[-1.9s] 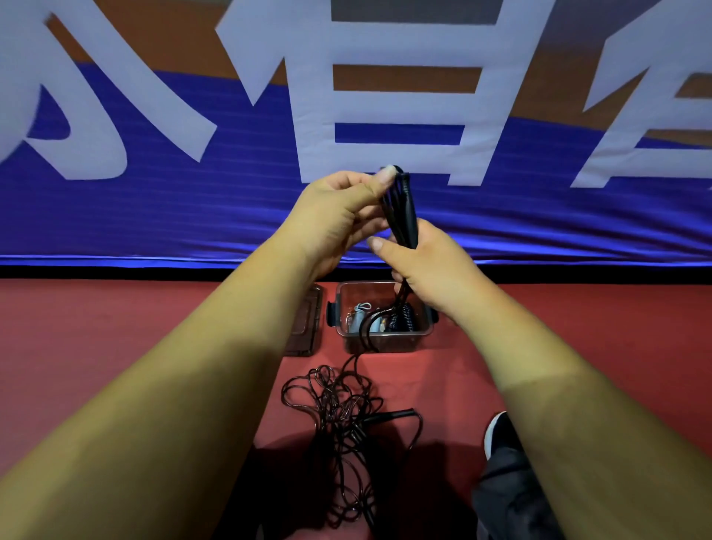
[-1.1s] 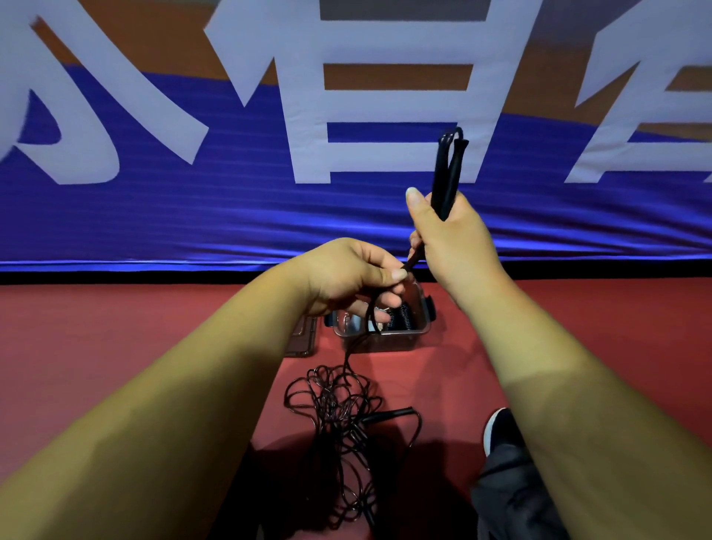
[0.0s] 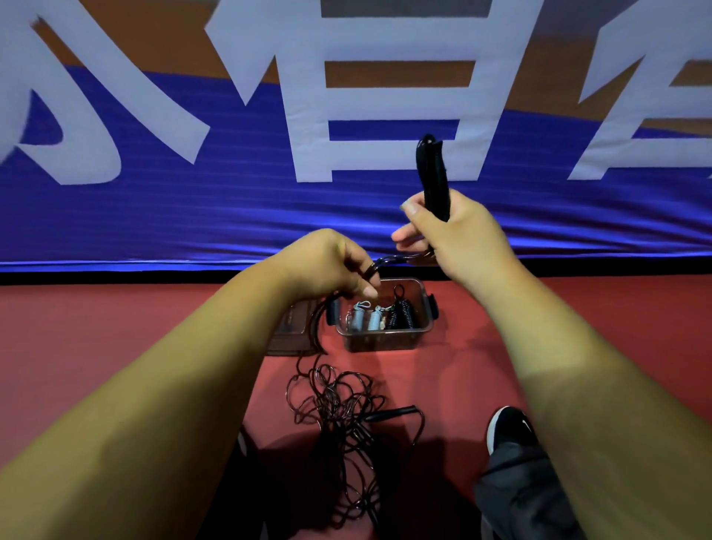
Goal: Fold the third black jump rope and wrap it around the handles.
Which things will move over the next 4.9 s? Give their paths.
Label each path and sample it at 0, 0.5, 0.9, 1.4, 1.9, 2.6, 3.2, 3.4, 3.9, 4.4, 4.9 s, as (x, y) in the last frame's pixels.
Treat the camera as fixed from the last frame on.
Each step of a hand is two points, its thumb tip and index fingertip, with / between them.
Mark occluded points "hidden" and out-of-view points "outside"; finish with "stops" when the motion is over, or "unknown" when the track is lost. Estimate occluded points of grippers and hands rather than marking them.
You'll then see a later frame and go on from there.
black jump rope: (438, 203) (398, 247) (381, 307) (408, 281) (408, 247) (404, 240) (404, 244) (404, 245) (410, 241) (390, 243) (380, 237)
left hand: (373, 295)/(377, 283) (356, 248)/(364, 239) (363, 271)/(378, 266) (391, 280)/(400, 273) (364, 275)/(379, 286) (412, 212)/(403, 239) (408, 220)/(388, 238) (410, 221)/(387, 241) (416, 220)/(377, 247) (393, 214)/(372, 245) (377, 214)/(367, 226)
right hand: (410, 204)/(409, 210) (369, 273)/(365, 255) (384, 347)/(370, 344) (409, 309)/(406, 317) (407, 269)/(413, 256) (400, 268)/(397, 262) (386, 272)/(387, 261) (386, 277)/(387, 270) (404, 269)/(403, 263) (373, 261)/(376, 262) (355, 255)/(358, 256)

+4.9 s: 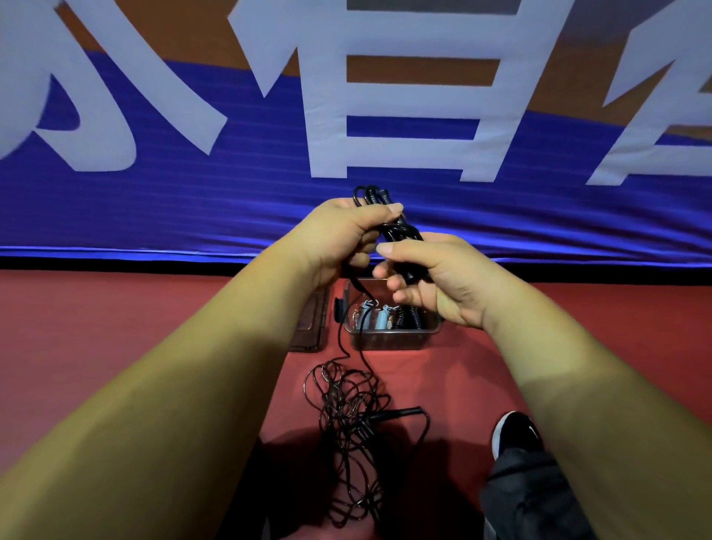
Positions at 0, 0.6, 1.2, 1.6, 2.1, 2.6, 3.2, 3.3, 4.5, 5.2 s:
black jump rope: (403, 236) (426, 243) (420, 234) (405, 256) (383, 319) (421, 255) (433, 211) (438, 223) (418, 249) (430, 227)
left hand: (400, 212)/(389, 224) (398, 239)/(401, 270) (392, 248)/(390, 271) (372, 284)/(378, 299) (396, 278)/(404, 277) (398, 251)/(420, 244) (397, 246)/(403, 256) (404, 235)/(415, 248) (382, 264)/(400, 247) (400, 249)/(378, 251)
right hand: (376, 252)/(380, 254) (416, 267)/(405, 263) (409, 259)/(405, 249) (391, 248)/(403, 256) (394, 342)/(406, 337) (418, 275)/(419, 272) (414, 216)/(423, 229) (436, 193)/(432, 222) (417, 267)/(419, 268) (429, 208)/(427, 225)

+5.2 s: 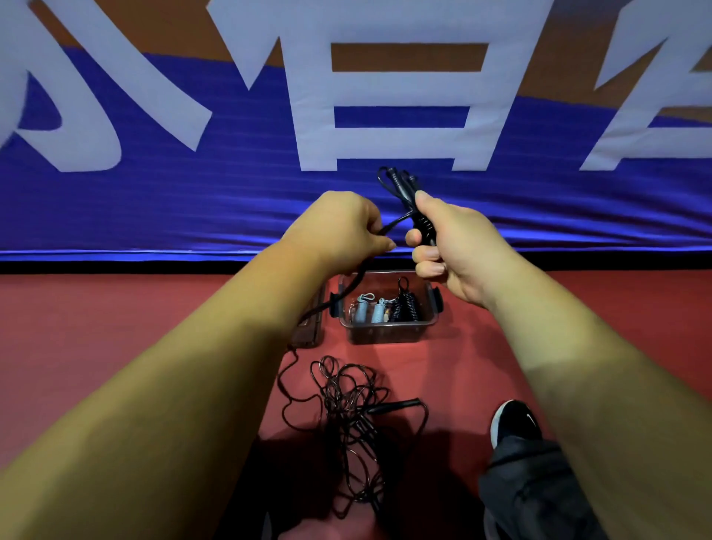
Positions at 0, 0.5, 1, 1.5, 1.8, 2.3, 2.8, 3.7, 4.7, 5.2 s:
black jump rope: (418, 217) (428, 213) (419, 226) (424, 217) (394, 261) (387, 289) (405, 246) (442, 193) (428, 223) (425, 232)
left hand: (389, 241)/(367, 243) (391, 224)/(403, 236) (388, 240)/(368, 251) (373, 269)/(381, 261) (372, 257)/(376, 250) (381, 263)/(393, 251) (373, 300)/(366, 284) (369, 241)/(364, 235) (420, 218)/(416, 256) (386, 246)/(389, 258)
right hand: (417, 197)/(416, 215) (430, 198)/(434, 215) (406, 208)/(419, 225) (418, 194)/(426, 215) (389, 252)/(376, 267) (377, 304)/(394, 310) (394, 254)/(407, 260) (432, 197)/(434, 208) (417, 227)/(428, 235) (414, 240)/(423, 253)

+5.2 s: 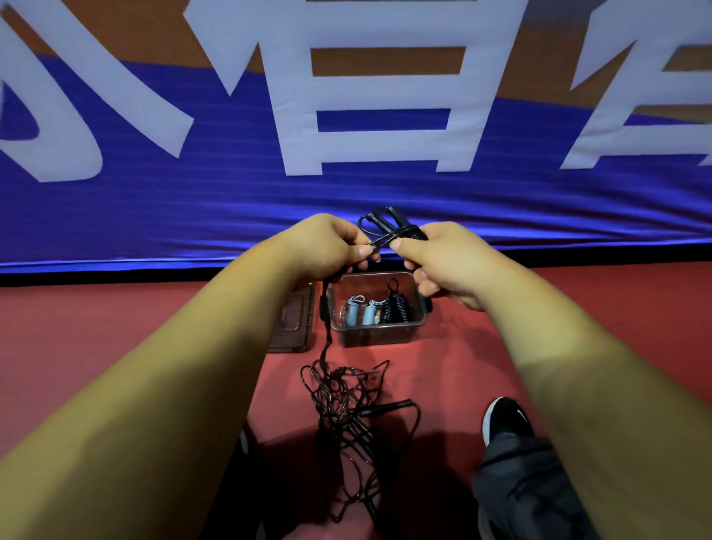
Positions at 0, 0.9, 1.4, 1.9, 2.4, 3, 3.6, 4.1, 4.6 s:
black jump rope: (407, 234) (388, 264) (376, 308) (378, 311) (409, 240) (416, 230) (427, 213) (439, 207) (423, 214)
left hand: (368, 249)/(372, 260) (362, 274)/(369, 269) (366, 280)/(374, 267) (364, 286)/(370, 280) (387, 249)/(380, 249) (400, 295)/(384, 273) (389, 258)/(395, 251) (364, 286)/(375, 264) (320, 189)/(332, 175)
right hand: (397, 242)/(406, 255) (369, 252)/(371, 275) (369, 318)/(382, 322) (386, 319)/(393, 325) (407, 252)/(416, 259) (409, 239)/(415, 248) (413, 217)/(421, 225) (424, 211)/(426, 216) (404, 218)/(414, 226)

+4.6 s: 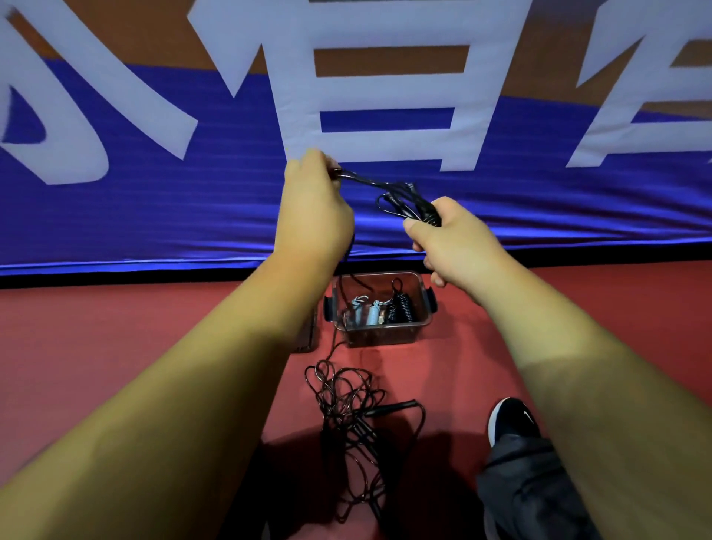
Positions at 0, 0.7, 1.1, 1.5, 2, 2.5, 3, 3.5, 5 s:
black jump rope: (427, 214) (445, 211) (435, 221) (427, 226) (431, 228) (417, 232) (402, 303) (403, 274) (423, 223)
left hand: (323, 189)/(336, 175) (385, 296)/(394, 265) (338, 256)/(342, 248) (405, 268)/(404, 283) (390, 270)/(386, 272) (395, 254)/(394, 278) (368, 283)/(384, 277) (379, 269)/(406, 254) (382, 240)/(357, 224)
right hand: (408, 218)/(418, 226) (428, 219)/(432, 223) (422, 228)/(431, 232) (412, 232)/(420, 235) (416, 234)/(428, 237) (405, 211)/(412, 228) (377, 297)/(381, 315) (392, 289)/(407, 302) (417, 192)/(419, 219)

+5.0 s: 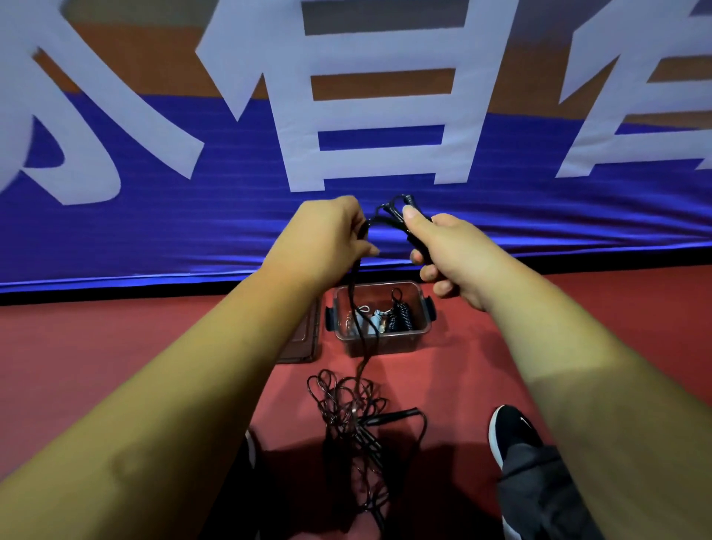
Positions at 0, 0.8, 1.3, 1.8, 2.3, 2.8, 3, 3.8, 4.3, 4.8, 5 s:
black jump rope: (412, 234) (404, 237) (411, 237) (431, 222) (436, 238) (420, 250) (413, 251) (396, 272) (396, 270) stops
left hand: (374, 250)/(350, 236) (381, 229)/(373, 251) (363, 234)/(374, 253) (363, 215)/(398, 215) (364, 235)/(369, 259) (366, 278)/(363, 283) (393, 276)/(389, 288) (369, 272)/(376, 275) (379, 237)/(384, 257) (381, 224)/(387, 238) (381, 224)/(386, 241)
right hand: (405, 205)/(409, 230) (390, 213)/(398, 230) (392, 217)/(402, 232) (422, 195)/(421, 222) (419, 211)/(419, 235) (403, 220)/(406, 246) (396, 225)/(402, 245) (371, 258)/(383, 266) (370, 268)/(386, 273) (370, 245)/(371, 259) (374, 238)/(370, 258)

